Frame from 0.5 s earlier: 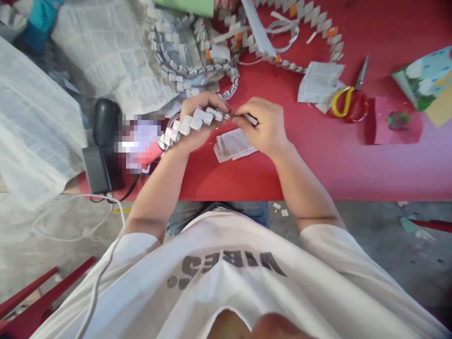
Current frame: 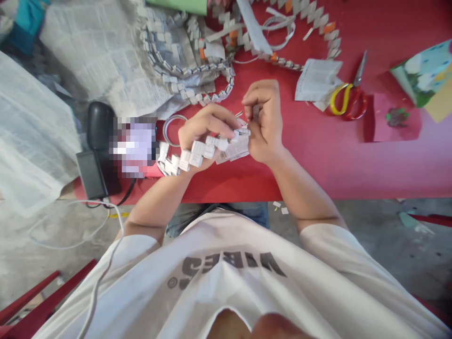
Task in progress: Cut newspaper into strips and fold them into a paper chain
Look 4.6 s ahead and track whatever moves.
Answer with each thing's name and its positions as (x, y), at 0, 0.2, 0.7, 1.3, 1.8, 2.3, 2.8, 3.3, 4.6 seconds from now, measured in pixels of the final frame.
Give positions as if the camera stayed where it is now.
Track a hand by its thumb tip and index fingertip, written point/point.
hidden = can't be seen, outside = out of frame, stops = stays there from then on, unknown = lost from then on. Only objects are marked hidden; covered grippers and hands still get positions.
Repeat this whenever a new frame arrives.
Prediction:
folded paper chain with red end: (192, 156) (192, 162) (186, 152) (182, 144) (181, 152) (183, 154) (185, 156) (190, 159) (192, 170)
left hand: (231, 136)/(235, 138) (237, 147)/(238, 144) (241, 140)/(236, 135) (232, 134)/(224, 128) (231, 130)/(228, 127) (230, 133)/(229, 129) (236, 136)/(230, 129) (235, 137)/(233, 131) (235, 134)/(237, 128)
right hand: (244, 117)/(240, 104) (243, 116)/(238, 97) (221, 144)/(223, 89) (233, 118)/(233, 110) (248, 121)/(242, 118) (241, 128)/(240, 126) (241, 130)/(241, 133) (246, 129)/(245, 134) (247, 129)/(240, 135)

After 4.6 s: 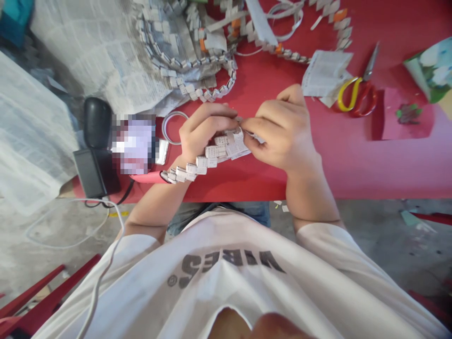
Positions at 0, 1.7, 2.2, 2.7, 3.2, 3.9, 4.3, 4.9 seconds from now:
right hand: (250, 126)/(242, 132) (248, 125)/(248, 133) (245, 127)/(248, 135) (245, 127)/(246, 133) (245, 127)/(245, 131) (244, 128)/(242, 130) (251, 124)/(247, 124) (248, 120)/(241, 122)

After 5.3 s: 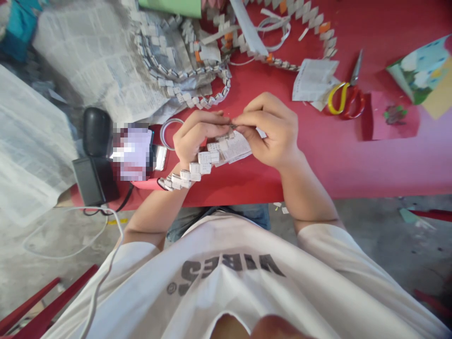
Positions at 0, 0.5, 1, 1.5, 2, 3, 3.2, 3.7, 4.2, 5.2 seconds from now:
folded paper chain with red end: (187, 175) (186, 175) (189, 177) (192, 177) (187, 164) (183, 147) (185, 149) (180, 137) (177, 143) (189, 178)
left hand: (234, 141)/(230, 132) (232, 140)/(230, 130) (232, 136)/(235, 131) (226, 135)/(238, 131) (231, 129)/(224, 128) (237, 142)/(227, 134) (237, 143)/(228, 135) (230, 131)/(220, 122) (221, 136)/(207, 124) (224, 154)/(220, 141)
right hand: (241, 129)/(233, 126) (238, 128)/(235, 129) (241, 128)/(235, 130) (239, 126)/(236, 132) (245, 134)/(240, 124) (238, 135)/(244, 138) (239, 137)/(247, 141) (236, 131)/(234, 113) (236, 127)/(233, 122) (234, 136)/(243, 145)

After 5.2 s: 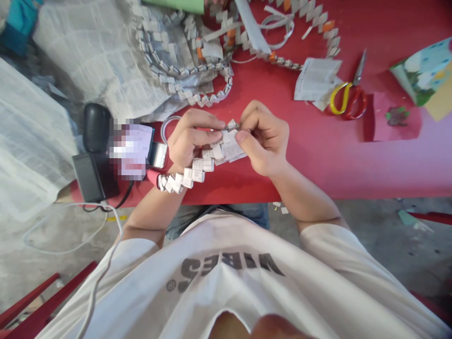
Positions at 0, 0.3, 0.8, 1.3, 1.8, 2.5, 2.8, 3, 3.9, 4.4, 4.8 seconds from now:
folded paper chain with red end: (189, 175) (193, 178) (198, 179) (196, 181) (193, 180) (187, 179) stops
left hand: (225, 152)/(221, 139) (225, 146)/(223, 144) (230, 148)/(225, 147) (228, 146)/(230, 147) (228, 144)/(226, 142) (229, 138)/(222, 135) (232, 147)/(224, 135) (234, 154)/(226, 136) (237, 154)/(228, 134) (237, 154)/(227, 133) (229, 148)/(220, 137)
right hand: (235, 134)/(244, 144) (235, 132)/(241, 142) (239, 125)/(247, 144) (241, 120)/(243, 141) (234, 127)/(238, 132) (232, 139)/(231, 123) (234, 134)/(232, 124) (237, 131)/(234, 124) (237, 126)/(233, 125) (235, 127)/(231, 121) (233, 125)/(232, 125)

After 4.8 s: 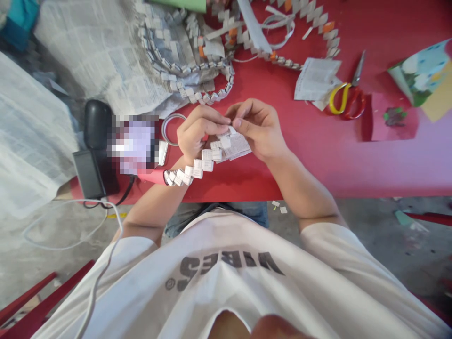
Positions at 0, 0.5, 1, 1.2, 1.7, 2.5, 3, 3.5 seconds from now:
folded paper chain with red end: (190, 172) (190, 149) (187, 147) (189, 152) (187, 150) (180, 136) (183, 141) (199, 101)
left hand: (231, 145)/(222, 134) (236, 121)/(228, 114) (230, 119)/(226, 111) (231, 121)/(228, 116) (232, 120)/(227, 119) (233, 118)/(228, 115) (234, 120)/(231, 116) (235, 124)/(225, 100)
right hand: (236, 122)/(234, 122) (244, 106)/(231, 114) (235, 124)/(239, 119) (235, 126)/(239, 127) (239, 124)/(237, 118) (230, 129)/(229, 124) (230, 129)/(234, 127) (244, 106)/(243, 100)

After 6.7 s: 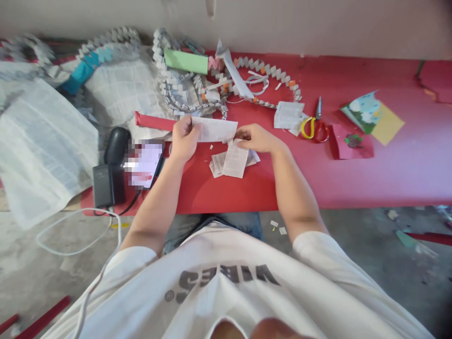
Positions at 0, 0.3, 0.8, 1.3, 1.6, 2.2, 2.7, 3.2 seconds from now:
long newspaper strip: (214, 130) (219, 131) (211, 130) (212, 123) (212, 127) (211, 134) (200, 117) (221, 144)
short newspaper piece: hidden (239, 164) (226, 166) (227, 166) (227, 168) (232, 174) stops
left hand: (204, 124)/(197, 132) (204, 125)/(203, 126) (179, 125)/(211, 122) (222, 139)/(220, 141) (222, 139)/(220, 141) (218, 147)/(220, 150) (213, 134)/(213, 134) (214, 159)/(215, 159)

